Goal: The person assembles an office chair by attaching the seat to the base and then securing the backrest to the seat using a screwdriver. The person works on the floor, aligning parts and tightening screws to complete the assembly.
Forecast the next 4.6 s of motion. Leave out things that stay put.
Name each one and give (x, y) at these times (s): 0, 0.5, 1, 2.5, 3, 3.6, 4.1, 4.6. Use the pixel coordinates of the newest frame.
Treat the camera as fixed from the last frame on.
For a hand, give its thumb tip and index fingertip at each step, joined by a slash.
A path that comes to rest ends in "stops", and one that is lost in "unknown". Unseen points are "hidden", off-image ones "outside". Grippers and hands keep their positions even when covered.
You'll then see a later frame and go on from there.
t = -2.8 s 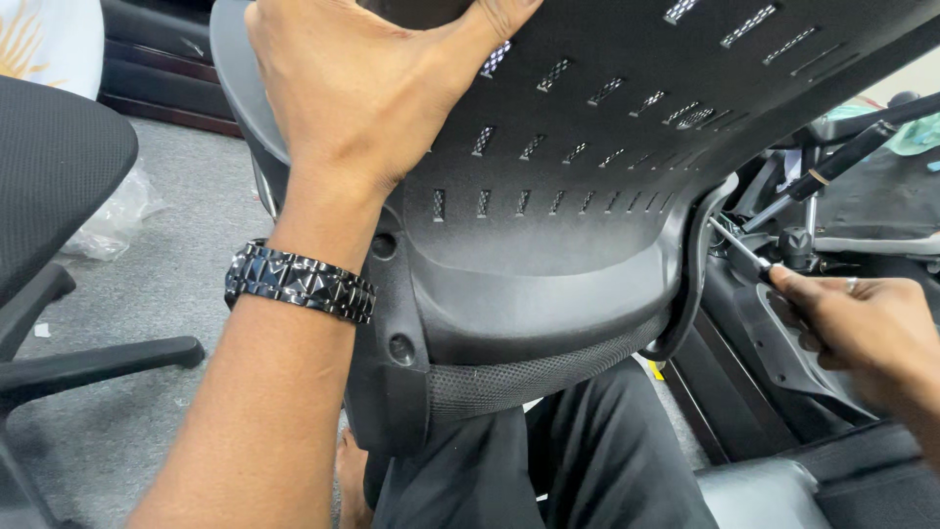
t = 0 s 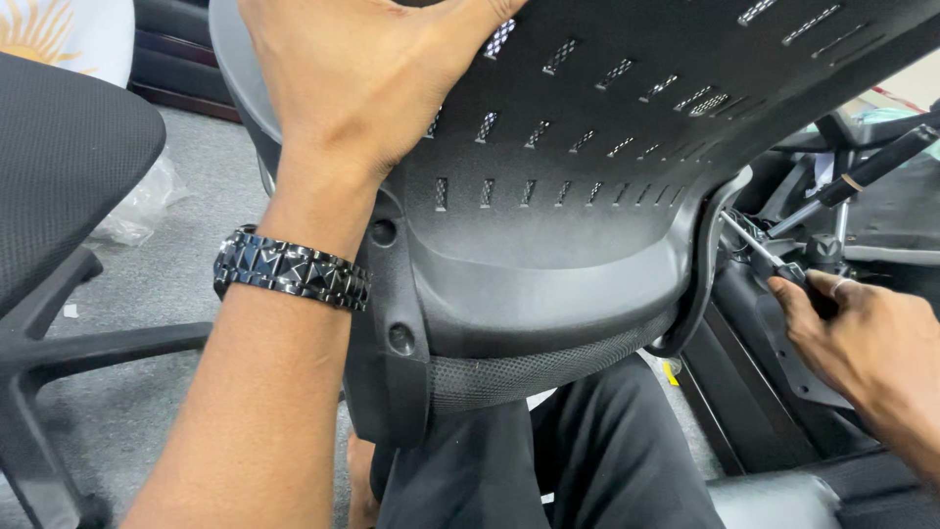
black-handled screwdriver: (789, 272) (798, 265) (788, 261) (776, 253) (785, 252) (775, 257) (762, 265) (764, 271)
right hand: (781, 289)/(809, 298) (785, 282)/(808, 299) (789, 278)/(800, 300) (793, 263)/(796, 275) (778, 265)/(790, 276) (773, 271)/(792, 273) (765, 274)/(773, 297) (771, 262)/(741, 295)

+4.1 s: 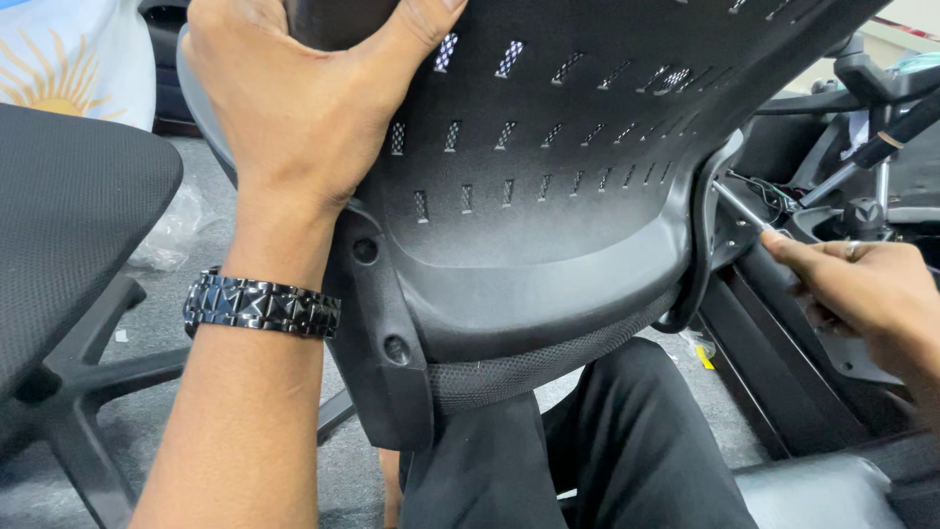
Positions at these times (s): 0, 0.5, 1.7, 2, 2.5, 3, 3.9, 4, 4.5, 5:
black-handled screwdriver: (780, 240) (784, 246) (782, 227) (791, 226) (792, 216) (786, 219) (783, 240) (780, 238) (778, 242) (772, 182)
black office chair with slotted backrest: (520, 195) (515, 197) (518, 195) (519, 195) (517, 191) (515, 195) (525, 200) (522, 203) (512, 193) (488, 188)
left hand: (432, 14)/(359, 2) (424, 20)/outside unknown
right hand: (783, 249)/(796, 272) (792, 235)/(762, 272) (779, 232)/(789, 261) (801, 220)/(787, 274) (787, 229)/(807, 231) (799, 214)/(772, 253) (786, 229)/(761, 270) (785, 231)/(759, 272) (773, 256)/(788, 288) (751, 175)/(752, 206)

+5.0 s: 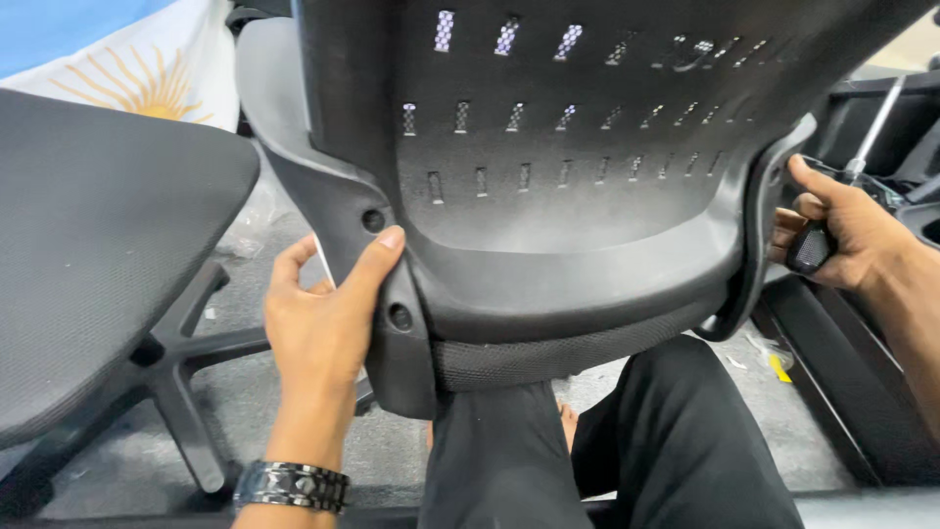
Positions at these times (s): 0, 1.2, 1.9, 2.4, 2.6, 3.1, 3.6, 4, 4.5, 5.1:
black-handled screwdriver: (849, 173) (842, 254) (838, 289) outside outside outside outside outside outside (935, 320)
black office chair with slotted backrest: (529, 184) (564, 186) (561, 179) (567, 179) (565, 177) (575, 177) stops
left hand: (394, 243)/(343, 244) (660, 315)/(648, 338) (651, 283)/(664, 334) (650, 284)/(666, 332) (651, 285)/(665, 336) (660, 283)/(666, 335) (680, 289)/(669, 324) (682, 290)/(676, 327) stops
right hand: (824, 166)/(824, 200) (821, 224)/(776, 246) (831, 247)/(780, 262) outside/(929, 129) outside/(892, 142) outside (938, 336)/outside outside outside outside

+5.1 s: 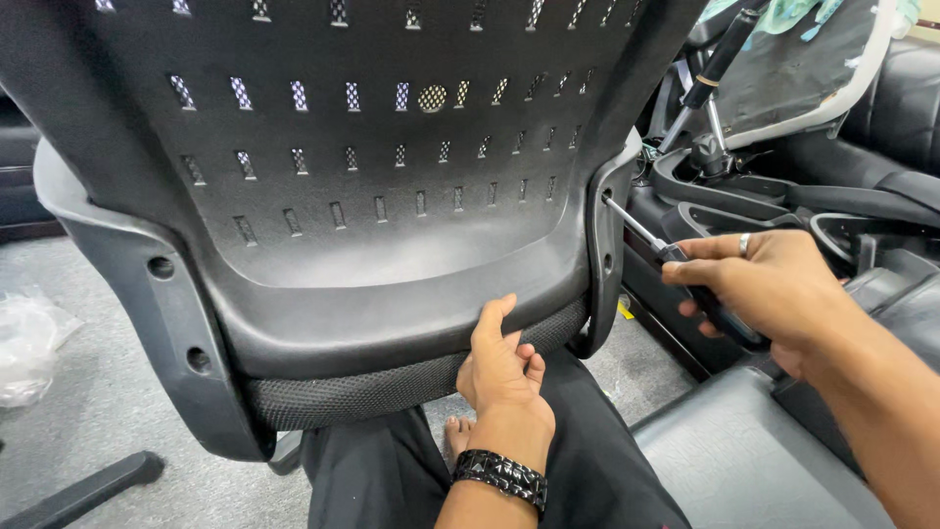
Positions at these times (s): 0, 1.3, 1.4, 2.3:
black-handled screwdriver: (676, 259) (670, 246) (675, 242) (658, 245)
right hand: (681, 271)/(681, 252) (674, 264)/(684, 235) (673, 262)/(684, 233) (657, 257)/(666, 243)

